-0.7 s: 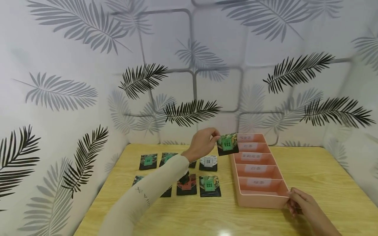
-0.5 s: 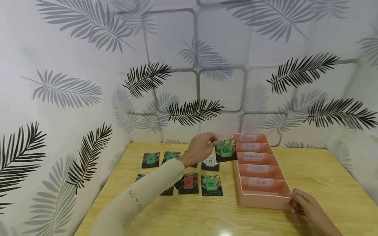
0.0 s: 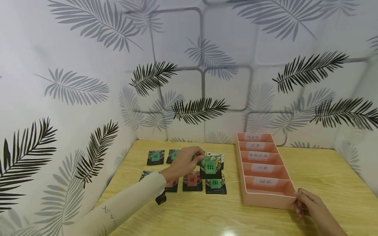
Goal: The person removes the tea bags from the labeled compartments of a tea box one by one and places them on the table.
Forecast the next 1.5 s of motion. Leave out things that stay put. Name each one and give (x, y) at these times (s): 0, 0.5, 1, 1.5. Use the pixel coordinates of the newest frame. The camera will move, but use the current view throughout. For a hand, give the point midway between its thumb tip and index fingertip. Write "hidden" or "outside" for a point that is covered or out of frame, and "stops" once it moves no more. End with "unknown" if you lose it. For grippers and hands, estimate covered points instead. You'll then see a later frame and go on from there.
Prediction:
green and black tea bag: (210, 167) (192, 177) (173, 190) (157, 202)
left hand: (204, 154) (188, 161) (172, 172) (159, 181)

